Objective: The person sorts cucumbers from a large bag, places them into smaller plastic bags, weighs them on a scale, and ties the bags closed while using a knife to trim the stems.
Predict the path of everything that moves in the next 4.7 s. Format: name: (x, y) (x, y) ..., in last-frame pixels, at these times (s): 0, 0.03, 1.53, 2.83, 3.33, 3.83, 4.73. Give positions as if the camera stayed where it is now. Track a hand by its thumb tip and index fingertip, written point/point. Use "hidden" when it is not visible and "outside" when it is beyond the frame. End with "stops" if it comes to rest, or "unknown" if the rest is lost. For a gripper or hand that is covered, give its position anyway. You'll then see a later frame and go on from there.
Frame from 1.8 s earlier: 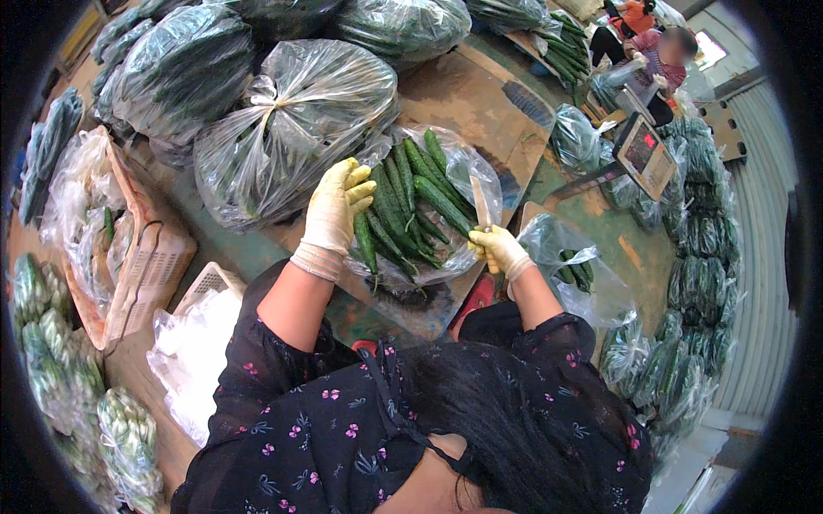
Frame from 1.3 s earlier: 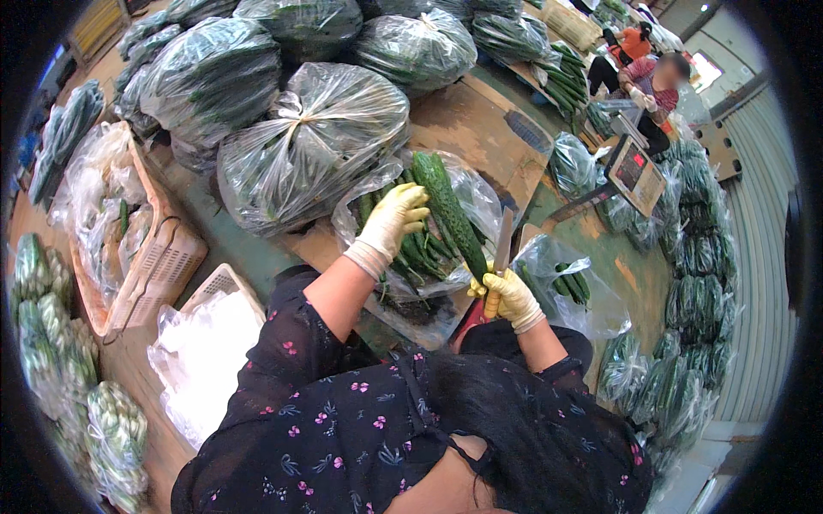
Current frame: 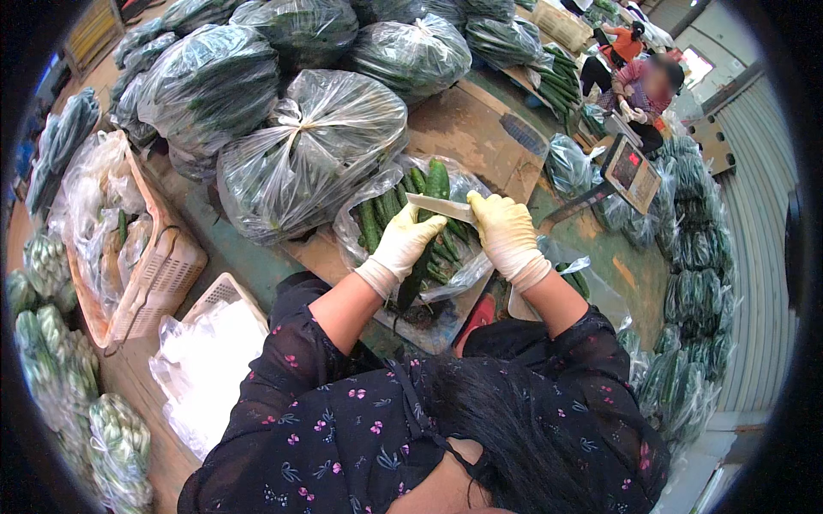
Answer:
knife with wooden handle: (453, 209) (452, 208) (417, 211) (417, 212) (417, 213) (417, 211) (399, 220)
thick dark green cucumber: (423, 244) (421, 246) (407, 261) (409, 266) (407, 268) (408, 272) (400, 262)
left hand: (445, 221)/(439, 200) (444, 221)/(438, 200) (425, 221)/(419, 208) (427, 219)/(427, 209) (428, 220)/(430, 212) (431, 228)/(429, 210) (410, 211)/(413, 205)
right hand: (485, 216)/(477, 198) (482, 214)/(474, 196) (452, 221)/(450, 214) (451, 221)/(451, 215) (447, 231)/(448, 224) (452, 220)/(454, 218) (434, 227)/(433, 212)

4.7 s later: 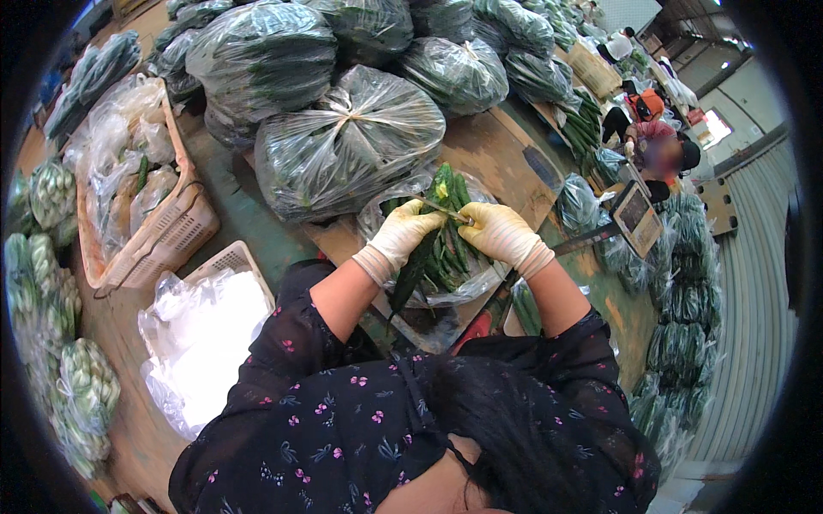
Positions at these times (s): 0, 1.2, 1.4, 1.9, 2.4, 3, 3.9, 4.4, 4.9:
knife with wooden handle: (449, 213) (500, 248) (467, 283) (393, 309) (358, 294) (356, 310) stops
thick dark green cucumber: (415, 263) (132, 185) stops
left hand: (446, 213)/(448, 208) (355, 175)/(361, 180) (367, 172)/(371, 174) (384, 154)/(386, 155) unknown
right hand: (462, 232)/(463, 219) (487, 258)/(474, 256) (477, 283)/(477, 287) (427, 317)/(418, 314) (374, 312)/(376, 292) (419, 275)/(436, 239) (432, 251)/(437, 242) (446, 265)/(446, 260) (445, 276)/(449, 269)

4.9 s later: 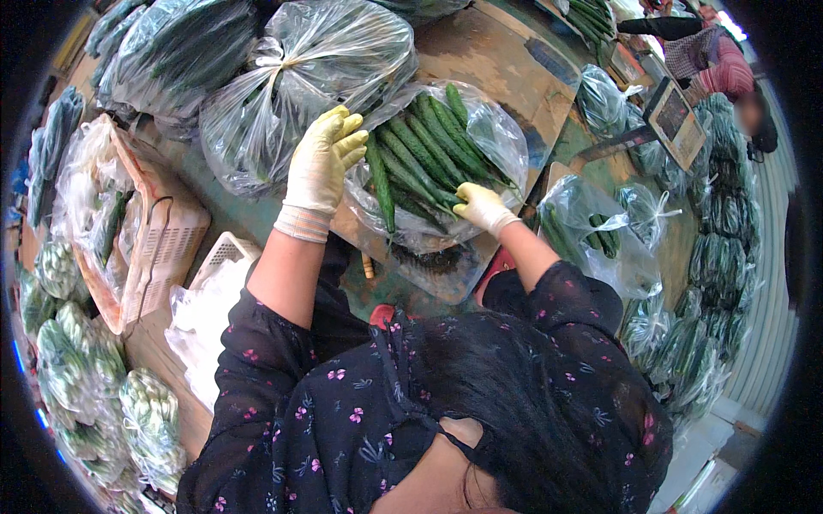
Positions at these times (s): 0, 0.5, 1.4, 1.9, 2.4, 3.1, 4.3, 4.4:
long green cucumber: (414, 208) (414, 208) (414, 208) (426, 209) (543, 233) (634, 302) (757, 390) (752, 373)
slender green cucumber: (414, 181) (438, 185) (424, 178) hidden hidden hidden hidden hidden
left hand: (335, 117)/(345, 110) (333, 115)/(344, 109) (342, 111)/(352, 109) (324, 116)/(340, 110) (347, 110)/(361, 107) (491, 165)/(501, 163) (619, 225)/(611, 206) (603, 221)/(591, 193)
right hand: (457, 208)/(461, 198) (490, 194)/(485, 193) (458, 189)/(463, 173) (419, 245)/(425, 231) (477, 195)/(478, 193) (530, 275)/(518, 276) (660, 287)/(672, 273) (656, 283)/(669, 271)

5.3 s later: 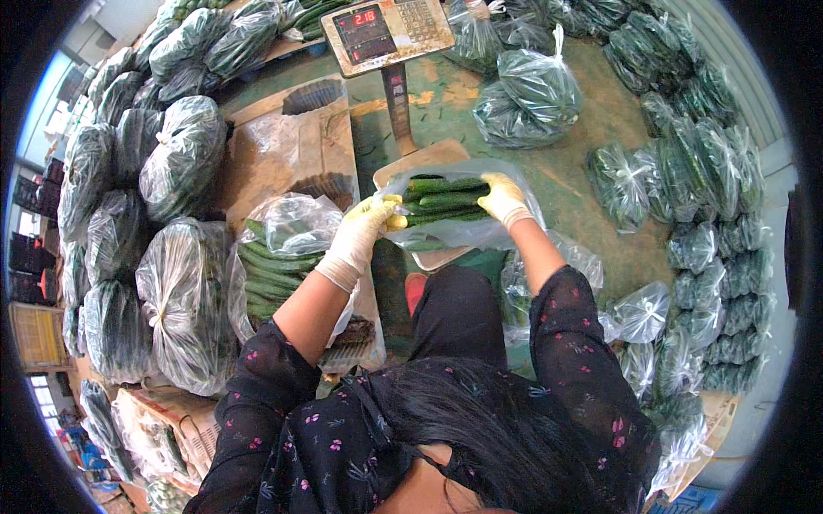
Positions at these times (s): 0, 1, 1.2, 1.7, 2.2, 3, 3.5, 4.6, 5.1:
small clear bag of cucumbers: (450, 209) (451, 210) (458, 189) outside outside (537, 472) (534, 469) (513, 469) (525, 386)
left hand: (391, 200)/(400, 198) (386, 188)/(392, 194) (327, 110)/(335, 120) unknown
right hand: (484, 197)/(485, 178) (542, 172)/(538, 162) (583, 80)/(566, 67) unknown

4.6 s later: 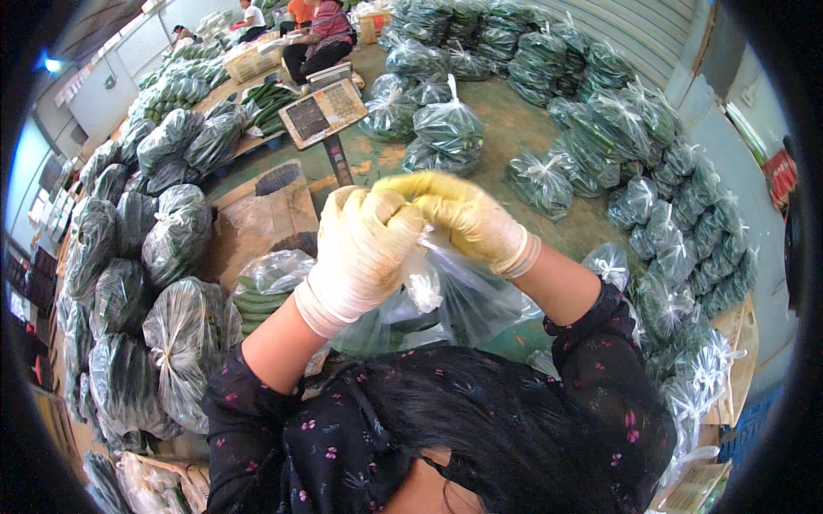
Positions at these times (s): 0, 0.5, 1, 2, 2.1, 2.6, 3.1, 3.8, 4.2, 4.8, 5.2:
small clear bag of cucumbers: (431, 306) (439, 286) (441, 301) (428, 332) (457, 319) (437, 311) (419, 292) (431, 292) (536, 262) (546, 316) (622, 315)
left hand: (412, 243)/(418, 222) (393, 299)/(393, 292) (339, 257)/(364, 272) (402, 299)/(409, 285) (425, 296)/(440, 277) (450, 258)/(448, 247) (415, 300)/(421, 306) (363, 269)/(380, 280) (301, 275)/(309, 283) (319, 252)/(325, 263) (344, 250)/(348, 264)
right hand: (419, 199)/(390, 189) (462, 186)/(452, 174) (477, 206)/(470, 193) (439, 274)/(424, 262) (458, 221)/(421, 223) (461, 210)/(447, 200) (478, 250)/(472, 224) (477, 265)/(474, 257) (540, 256)/(541, 249) (560, 316)/(558, 319) (635, 322)/(631, 323)

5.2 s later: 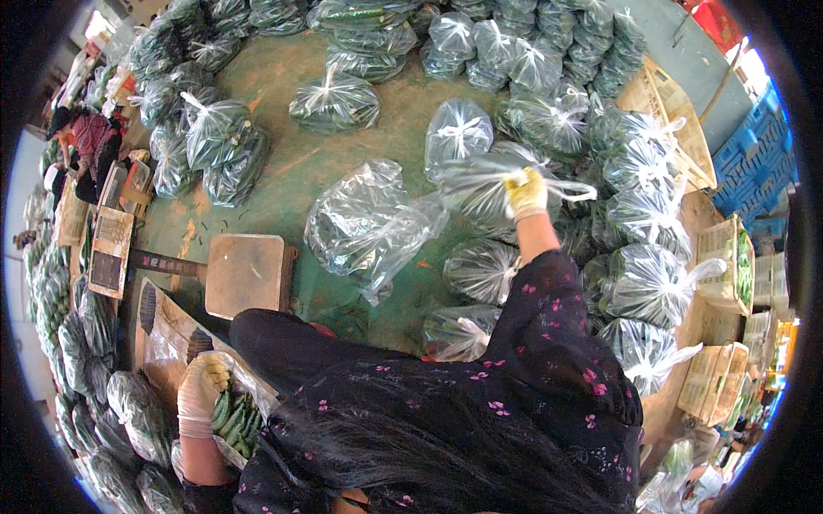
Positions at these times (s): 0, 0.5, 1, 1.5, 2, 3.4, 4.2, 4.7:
small clear bag of cucumbers: (495, 190) (506, 213) (506, 213) hidden hidden hidden hidden hidden
empty clear plastic bag: hidden hidden hidden outside outside (410, 513) outside outside
left hand: (197, 358)/(212, 361) (214, 354)/(231, 356) (228, 381)/(240, 378) (257, 421)/(267, 411) (268, 489)/(271, 475) (389, 502)/(395, 501) outside outside
right hand: (528, 165)/(524, 169) (483, 156)/(479, 155) (299, 270)/(296, 260) (241, 377)/(220, 374) (269, 369)/(254, 364) (277, 435)/(271, 430) (263, 458)/(263, 458) (272, 457)/(271, 458)

